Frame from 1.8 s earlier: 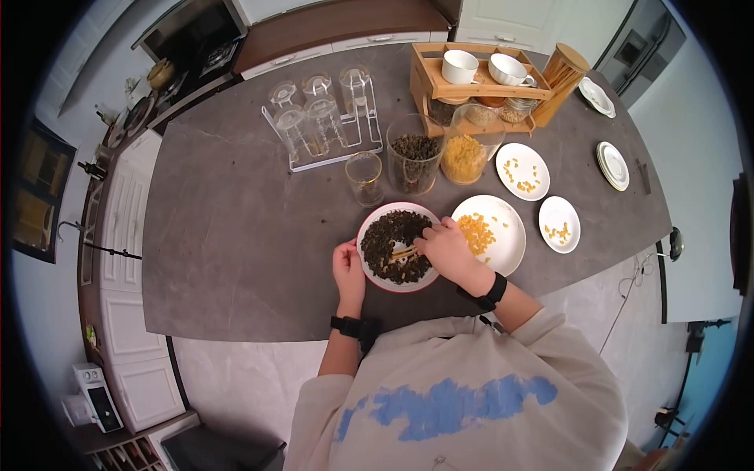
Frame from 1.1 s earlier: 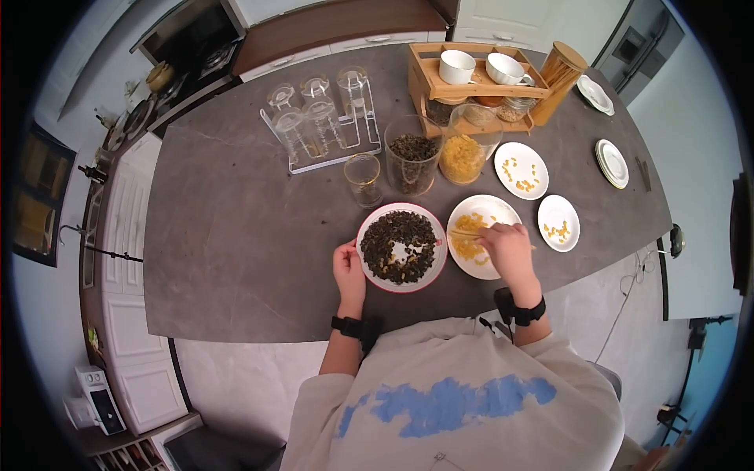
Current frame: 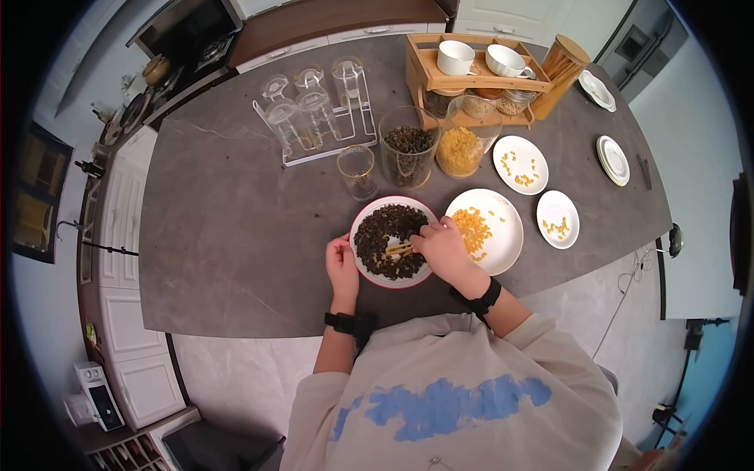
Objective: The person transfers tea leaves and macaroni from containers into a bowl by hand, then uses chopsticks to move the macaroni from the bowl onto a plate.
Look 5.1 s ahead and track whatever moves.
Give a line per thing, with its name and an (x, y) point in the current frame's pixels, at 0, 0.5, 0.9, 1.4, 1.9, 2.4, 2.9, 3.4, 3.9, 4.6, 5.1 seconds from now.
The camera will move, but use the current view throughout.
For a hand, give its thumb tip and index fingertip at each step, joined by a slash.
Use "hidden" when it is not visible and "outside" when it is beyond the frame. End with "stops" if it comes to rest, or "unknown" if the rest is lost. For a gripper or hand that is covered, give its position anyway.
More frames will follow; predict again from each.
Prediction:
wooden tongs (chopsticks): (403, 248) (479, 230) (423, 249) (424, 244) (419, 250) (419, 251) (421, 247) (478, 230) (430, 240) (414, 250) (412, 252)
right hand: (420, 248)/(420, 247) (490, 238)/(492, 230) (444, 252)/(442, 244) (446, 246)/(444, 243) (436, 250)/(434, 244) (437, 250)/(438, 247) (441, 247)/(441, 246) (493, 236)/(494, 227) (448, 247)/(446, 235) (430, 253)/(430, 247) (428, 253)/(429, 249)

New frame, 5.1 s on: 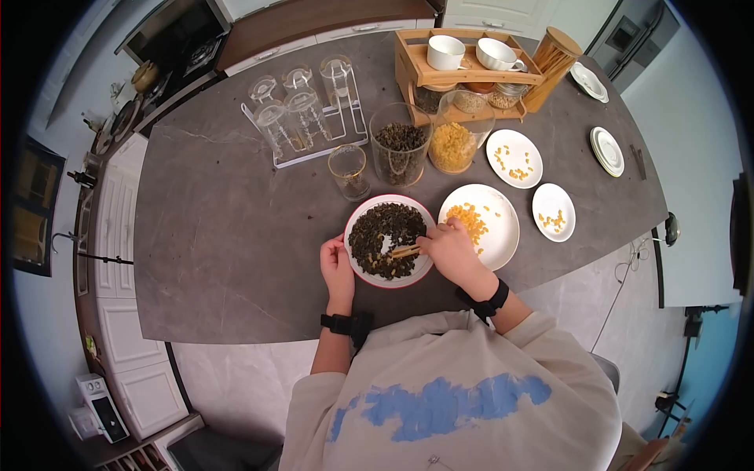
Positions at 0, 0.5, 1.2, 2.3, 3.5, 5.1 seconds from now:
wooden tongs (chopsticks): (408, 251) (459, 231) (470, 229) (407, 236) (395, 235) (482, 224)
right hand: (424, 251)/(425, 247) (474, 238)/(472, 230) (482, 238)/(483, 227) (424, 241)/(425, 232) (413, 233)/(410, 229) (493, 233)/(495, 222)

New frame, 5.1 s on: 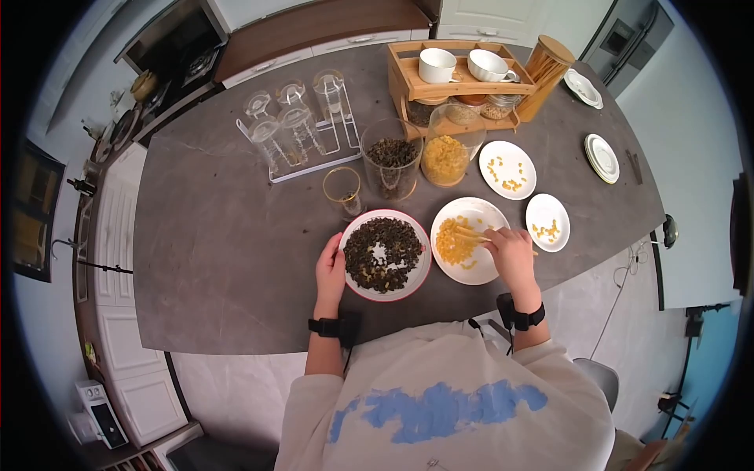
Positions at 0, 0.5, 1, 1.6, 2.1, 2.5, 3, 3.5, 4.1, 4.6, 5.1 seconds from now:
wooden tongs (chopsticks): (474, 237) (394, 246) (378, 245) (383, 250) (458, 236) (449, 244) (378, 277) (404, 255) (379, 265) stops
right hand: (485, 246)/(486, 235) (411, 249)/(410, 242) (399, 242)/(395, 240) (401, 249)/(400, 246) (469, 245)/(470, 237) (461, 253)/(461, 242) (395, 280)/(392, 269) (418, 260)/(417, 250) (397, 268)/(395, 260) stops

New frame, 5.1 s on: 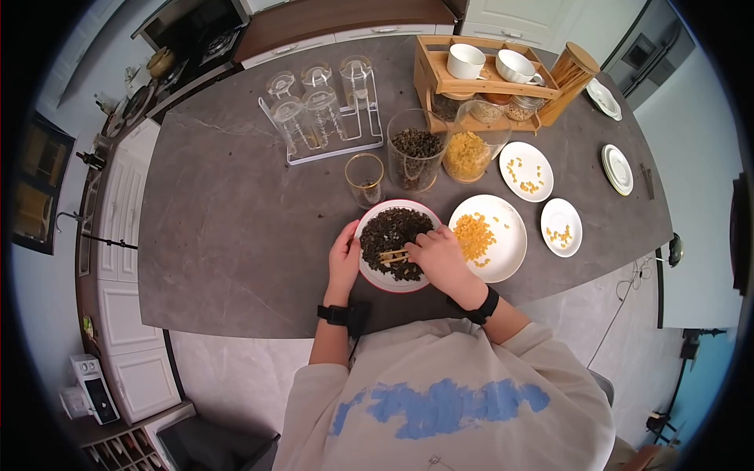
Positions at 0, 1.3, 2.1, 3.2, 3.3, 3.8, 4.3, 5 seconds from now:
wooden tongs (chopsticks): (396, 256) (402, 259) (477, 235) (401, 257) (401, 257) (391, 253) (407, 254) (410, 254)
right hand: (414, 258)/(413, 252) (421, 261)/(421, 258) (487, 245)/(489, 236) (420, 257)/(420, 254) (420, 257)/(419, 254) (409, 248)/(403, 243) (423, 248)/(419, 244) (429, 253)/(426, 246)

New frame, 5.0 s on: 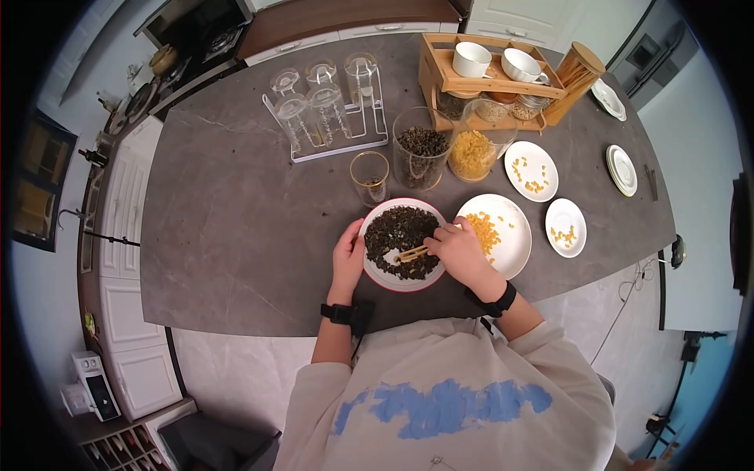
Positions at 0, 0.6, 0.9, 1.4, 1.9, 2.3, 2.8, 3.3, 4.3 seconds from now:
wooden tongs (chopsticks): (415, 253) (482, 234) (433, 245) (417, 254) (404, 257) (437, 245) (486, 240) (523, 213) (399, 245)
right hand: (434, 252)/(431, 245) (494, 243)/(495, 232) (449, 250)/(448, 238) (433, 256)/(431, 247) (423, 257)/(421, 253) (456, 249)/(456, 241) (497, 252)/(499, 241) (527, 226)/(531, 217) (414, 249)/(415, 242)

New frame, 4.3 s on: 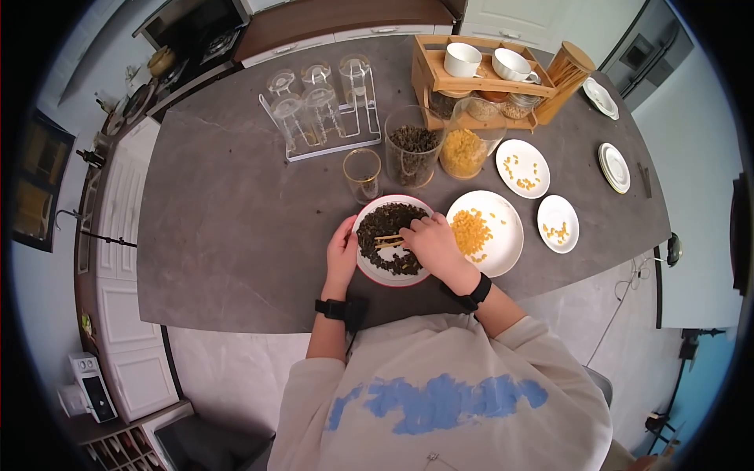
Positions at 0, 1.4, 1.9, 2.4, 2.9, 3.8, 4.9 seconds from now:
wooden tongs (chopsticks): (391, 240) (393, 251) (408, 251) (479, 228) (430, 252) (412, 262) (411, 262)
right hand: (406, 244)/(407, 238) (411, 255)/(409, 246) (424, 255)/(424, 248) (491, 239)/(494, 229) (448, 259)/(447, 249) (430, 262)/(429, 257) (429, 264)/(430, 258)

